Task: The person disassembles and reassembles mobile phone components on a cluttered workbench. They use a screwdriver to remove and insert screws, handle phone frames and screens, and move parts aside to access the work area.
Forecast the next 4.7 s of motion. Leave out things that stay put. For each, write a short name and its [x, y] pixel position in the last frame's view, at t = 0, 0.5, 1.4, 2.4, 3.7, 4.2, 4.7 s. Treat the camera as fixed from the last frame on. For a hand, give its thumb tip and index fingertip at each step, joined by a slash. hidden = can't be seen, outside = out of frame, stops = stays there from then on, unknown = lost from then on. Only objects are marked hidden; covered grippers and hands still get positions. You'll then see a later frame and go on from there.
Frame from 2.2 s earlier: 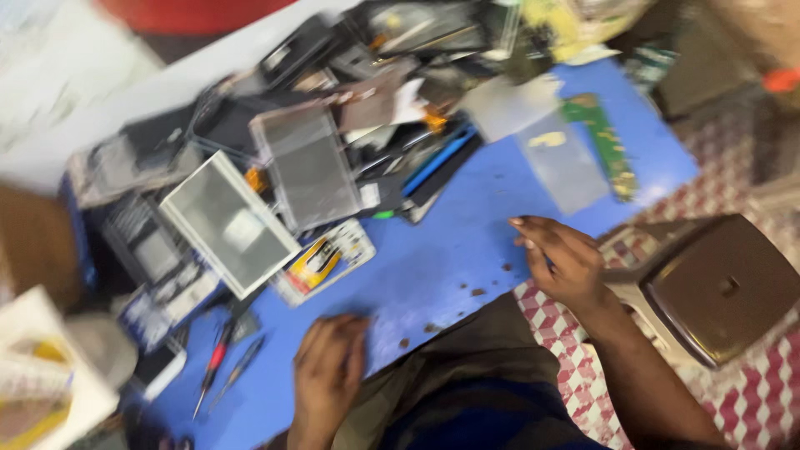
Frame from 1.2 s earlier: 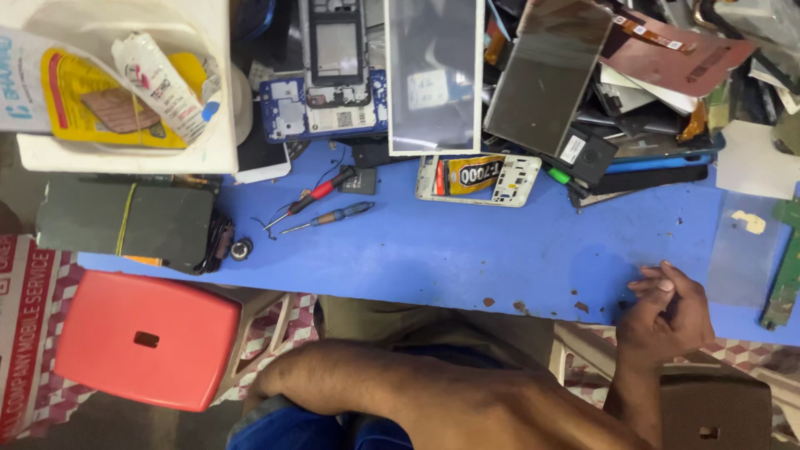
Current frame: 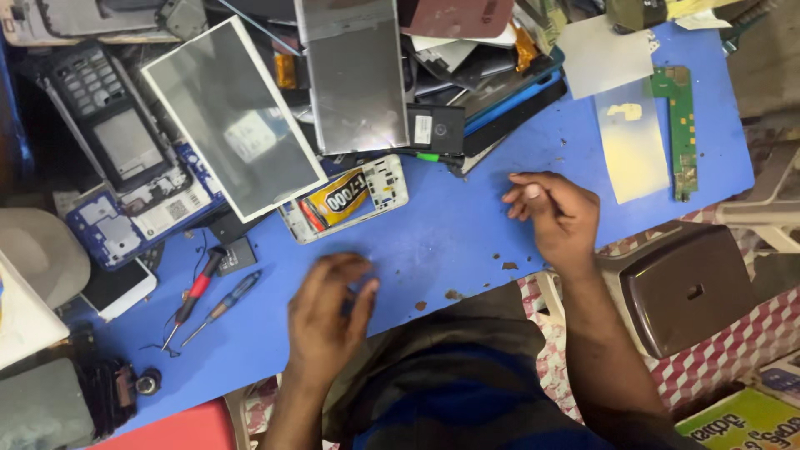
green and black screwdriver: [432, 157] [442, 169] hidden [537, 157] [561, 164] [532, 190] [523, 193]
left hand: [373, 280]/[360, 270] [351, 252]/[316, 225] [337, 289]/[310, 268] outside [338, 268]/[308, 243] [369, 250]/[359, 226] [341, 237]/[319, 209]
right hand: [526, 183]/[513, 175] [444, 182]/[446, 158] [538, 188]/[532, 173] [522, 178]/[523, 167] [532, 188]/[528, 171] [500, 212]/[503, 203] [493, 214]/[493, 207]

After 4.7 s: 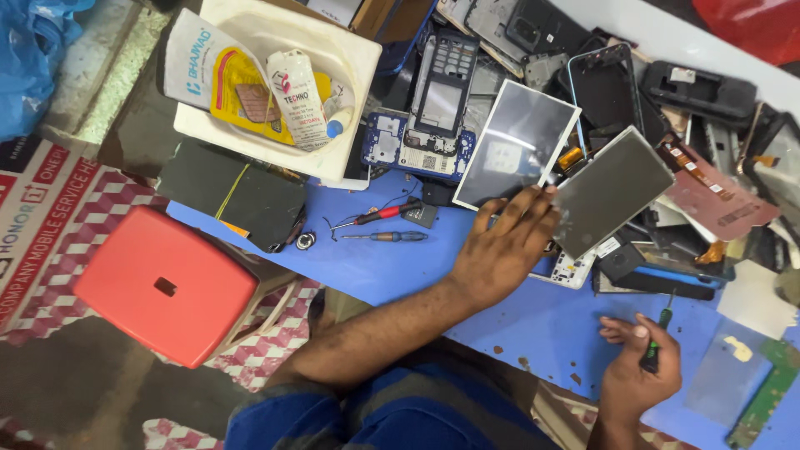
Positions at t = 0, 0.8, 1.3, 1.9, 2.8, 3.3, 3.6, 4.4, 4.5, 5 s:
green and black screwdriver: [660, 331] [672, 337] [702, 365] [723, 369] outside outside outside [653, 349] [651, 347] [685, 360]
dark glossy LCD panel: [609, 190] [609, 190] [609, 190] [617, 206] [774, 356] [784, 341] [660, 348] [568, 304] [570, 307] [593, 311]
white-framed screen backlight: [518, 150] [518, 150] [518, 150] [518, 150] [690, 311] [708, 298] [622, 329] [535, 299] [538, 300] [543, 312]
left hand: [536, 241]/[549, 212] [565, 255]/[585, 215] [570, 243]/[591, 231] [592, 268]/[612, 253] [571, 319]/[598, 289] [567, 325]/[585, 299] [581, 362]/[597, 282] [528, 279]/[547, 269] [532, 274]/[558, 263] [547, 282]/[561, 270]
right hand: [640, 324]/[637, 320] [648, 334]/[646, 325] [678, 356]/[674, 342] [686, 365]/[695, 348] outside outside [724, 419]/outside [586, 344]/[611, 344] [587, 346]/[612, 344] [627, 354]/[655, 357]

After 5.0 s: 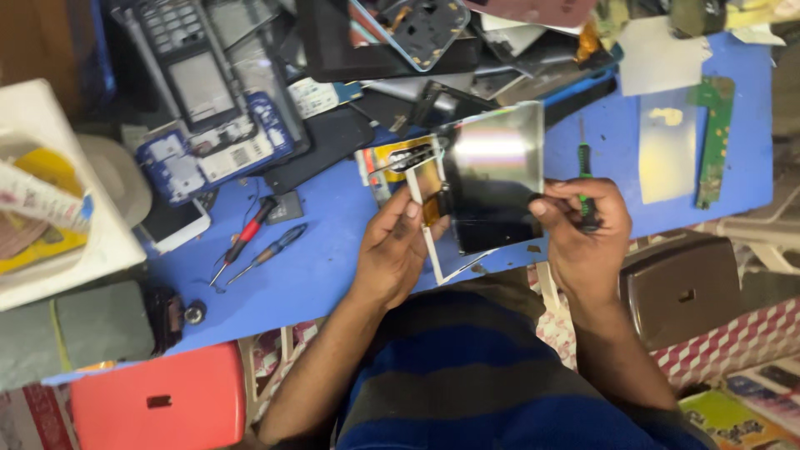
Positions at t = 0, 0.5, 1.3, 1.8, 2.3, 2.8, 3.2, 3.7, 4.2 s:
green and black screwdriver: [585, 175] [554, 193] [562, 209] [590, 188] [588, 193] [581, 192] [572, 199] [563, 199] [564, 200]
dark glossy LCD panel: [495, 177] [468, 191] [505, 192] [541, 178] [539, 183] [539, 190] [531, 202] [523, 219] [525, 223]
white-framed screen backlight: [450, 215] [401, 199] [434, 197] [477, 200] [484, 205] [492, 209] [498, 220] [498, 234] [504, 238]
left hand: [411, 206]/[428, 174] [420, 209]/[428, 185] [447, 209]/[441, 179] [452, 213]/[446, 190] [460, 216]/[454, 185] [466, 234]/[456, 206] [452, 219]/[448, 217] [462, 222]/[457, 221] [485, 236]/[481, 232]
right hand: [534, 206]/[558, 191] [513, 227]/[522, 210] [530, 210]/[537, 198] [556, 193]/[559, 168] [556, 195]/[566, 176] [554, 200]/[564, 179] [543, 213]/[555, 180] [533, 230]/[541, 188] [536, 230]/[545, 190]

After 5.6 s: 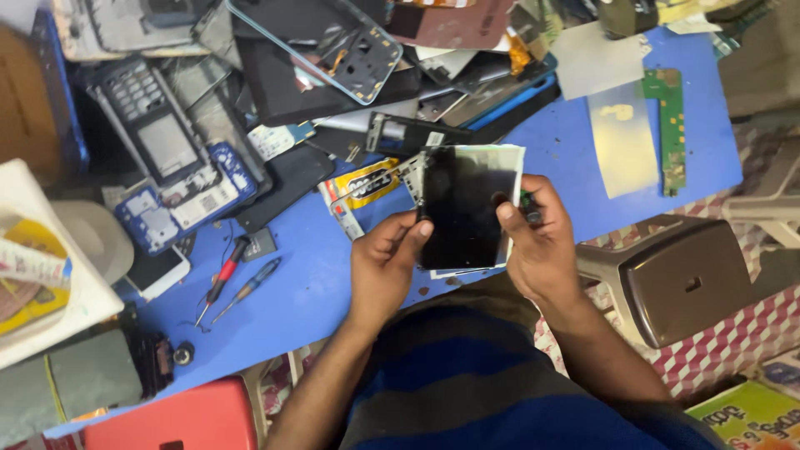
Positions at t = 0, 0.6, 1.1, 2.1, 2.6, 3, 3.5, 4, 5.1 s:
green and black screwdriver: [528, 204] [534, 221] outside outside outside outside [371, 52] [422, 49] [572, 57]
dark glossy LCD panel: [469, 207] [454, 212] [797, 60] outside hidden hidden hidden hidden outside
white-framed screen backlight: [466, 215] [454, 220] outside outside hidden hidden hidden hidden outside
light-blue-edged phone frame: [319, 40] [319, 40] [319, 40] [319, 40] [319, 40] [319, 40] [275, 47] [348, 43] [521, 197]
left hand: [426, 226]/[430, 221] [438, 233]/[442, 222] [399, 285]/[398, 286] [423, 292]/[417, 287] [426, 289]/[416, 290] [426, 283]/[413, 285] [425, 293]/[407, 293] [413, 298]/[406, 291] [431, 279]/[423, 275]
right hand: [503, 207]/[508, 189] [496, 226]/[505, 199] outside outside outside outside [345, 120]/[338, 21] [389, 115]/[392, 44] [495, 140]/[518, 84]

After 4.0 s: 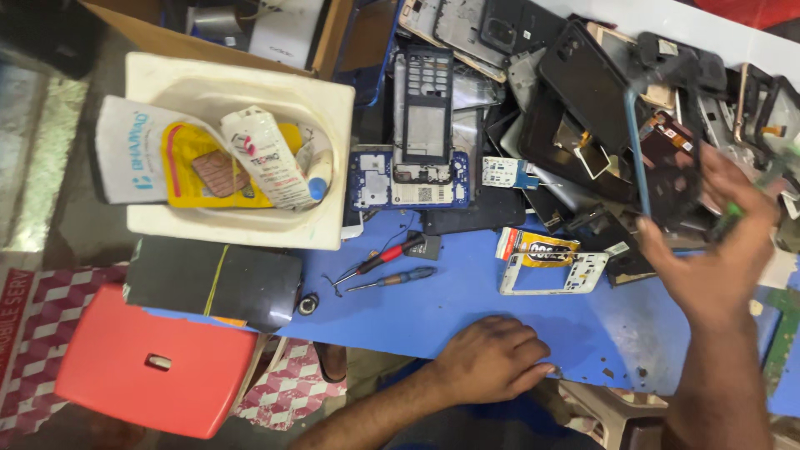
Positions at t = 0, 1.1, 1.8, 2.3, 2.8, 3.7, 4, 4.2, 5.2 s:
green and black screwdriver: [744, 204] outside outside [799, 346] [784, 364] [746, 363] [768, 367] [778, 363] [714, 306]
light-blue-edged phone frame: [665, 150] [640, 334] stops
dark phone back cover: [594, 85] [594, 85] [639, 110] [726, 300] [717, 314] [739, 321] stops
black phone midframe: [606, 238] [606, 238] [606, 238] [606, 238] [606, 238] [626, 275] [607, 280] [588, 292] [575, 318]
yellow T-7000 glue tube: [541, 249] [541, 249] [541, 249] [541, 249] [541, 249] [577, 261] [587, 265] [567, 261] [553, 276]
left hand: [548, 374]/[536, 362] [570, 367]/[562, 358] [562, 381]/[552, 373] [563, 367]/[552, 359] [558, 323]/[565, 315] [617, 289]/[639, 275] [587, 298]/[604, 285] [567, 304]/[569, 297] [559, 309]/[571, 273]
right hand: [642, 221]/[719, 182] [724, 300]/[798, 280] [647, 174]/[702, 121] [700, 330]/[765, 331] [713, 347]/[755, 347] [718, 371]/[725, 365] [727, 366]/[730, 362] [728, 360]/[729, 357] [682, 320]/[679, 315]

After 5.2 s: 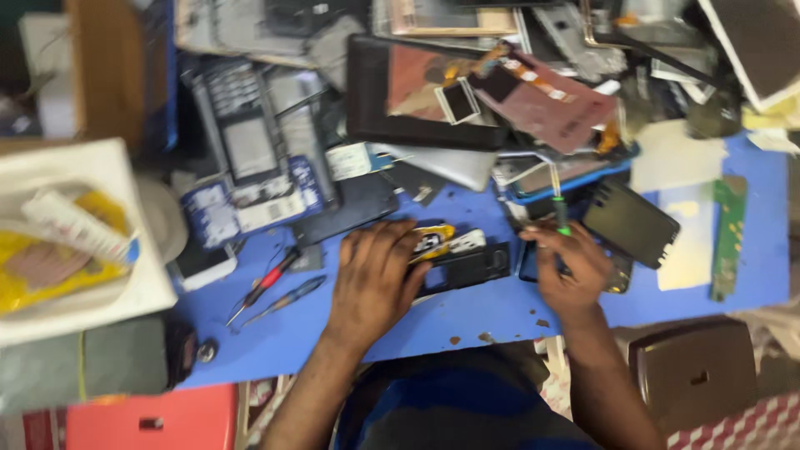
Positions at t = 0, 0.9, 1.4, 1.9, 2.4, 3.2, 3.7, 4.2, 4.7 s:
green and black screwdriver: [560, 210] [557, 208] [556, 207] [608, 225] [609, 199] [558, 209] [534, 208] [519, 203] [503, 196]
yellow T-7000 glue tube: [425, 240] [412, 226] [395, 218] [399, 197] [406, 173] [424, 204] [385, 219] [382, 220] [360, 236]
left hand: [425, 269]/[414, 235] [413, 249]/[418, 237] [404, 232]/[398, 211] [413, 218]/[402, 194] [417, 195]/[408, 183] [427, 234]/[426, 214] [393, 245]/[380, 233] [385, 241]/[377, 220] [357, 256]/[335, 243]
right hand: [542, 234]/[534, 231] [542, 233]/[538, 225] [545, 240]/[547, 231] [585, 253]/[601, 247] [582, 233]/[596, 228] [551, 245]/[557, 231] [528, 228]/[514, 223] [517, 234]/[506, 233] [497, 224]/[481, 215]

